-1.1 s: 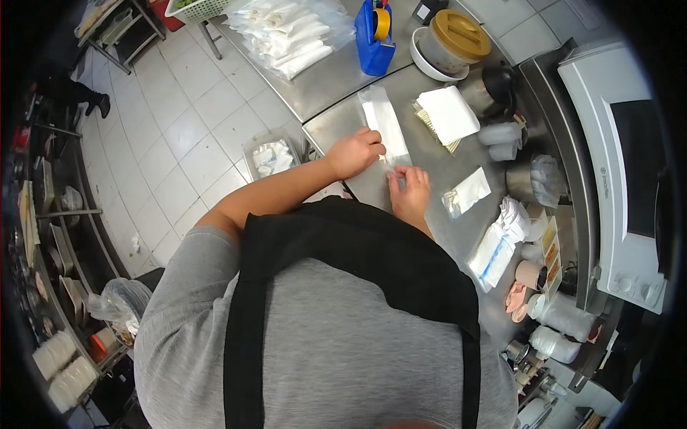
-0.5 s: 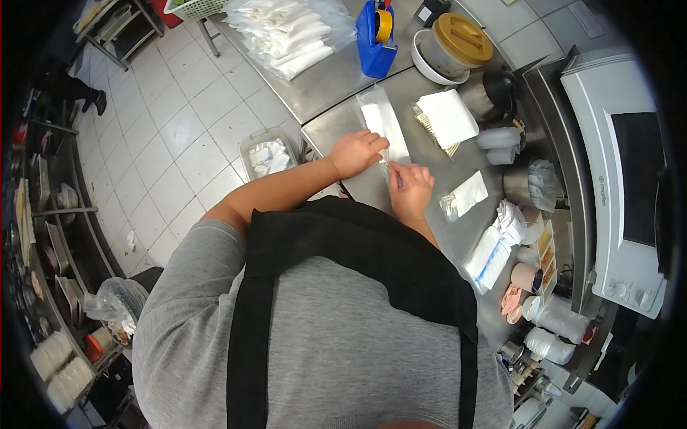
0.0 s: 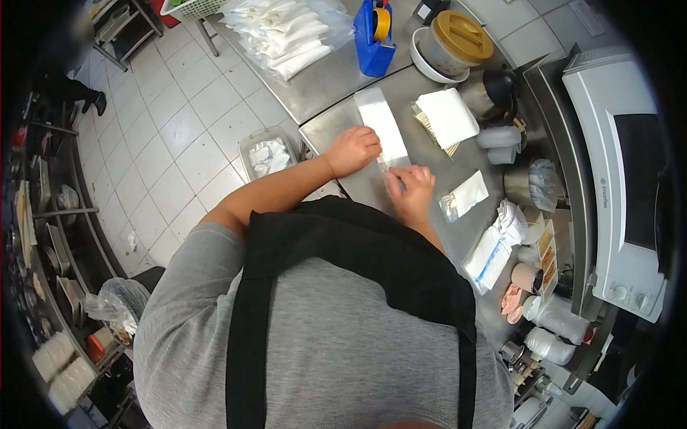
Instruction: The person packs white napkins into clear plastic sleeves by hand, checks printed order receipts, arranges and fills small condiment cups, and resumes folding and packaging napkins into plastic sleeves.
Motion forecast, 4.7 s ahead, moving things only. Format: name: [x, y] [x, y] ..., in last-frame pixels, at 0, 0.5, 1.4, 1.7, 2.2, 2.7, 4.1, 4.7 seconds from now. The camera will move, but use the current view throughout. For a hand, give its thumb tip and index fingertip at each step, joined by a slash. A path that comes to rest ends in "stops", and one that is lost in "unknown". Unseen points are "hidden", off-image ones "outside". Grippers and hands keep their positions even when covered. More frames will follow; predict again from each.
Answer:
left hand: [373, 155]/[376, 151] [366, 166]/[380, 162] [369, 172]/[377, 167] [373, 179]/[384, 166] [376, 177]/[383, 165] [375, 177]/[383, 165] [384, 157]/[374, 158] [380, 143]/[368, 144]
right hand: [394, 174]/[394, 169] [415, 171]/[407, 165] [404, 188]/[401, 177] [405, 181]/[409, 175] [392, 195]/[398, 189] [390, 197]/[402, 177] [399, 151]/[405, 158] [392, 139]/[405, 137]

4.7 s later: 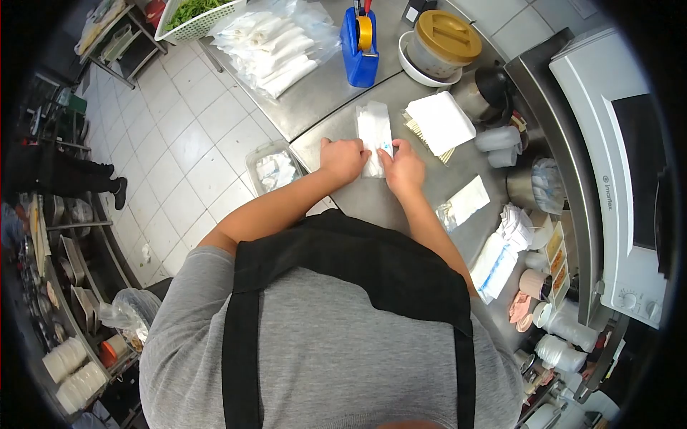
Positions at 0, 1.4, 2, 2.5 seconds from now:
clear plastic sleeve with white napkin: [375, 139] [266, 79] [272, 71] [276, 78]
piece of clear adhesive tape: hidden hidden [372, 63] [373, 101]
left hand: [368, 155]/[358, 157] [263, 86]/[258, 77] [268, 77]/[263, 68] [270, 82]/[269, 70]
right hand: [382, 150]/[396, 146] [369, 41]/[368, 52] [371, 70]/[369, 75] [370, 96]/[372, 99]

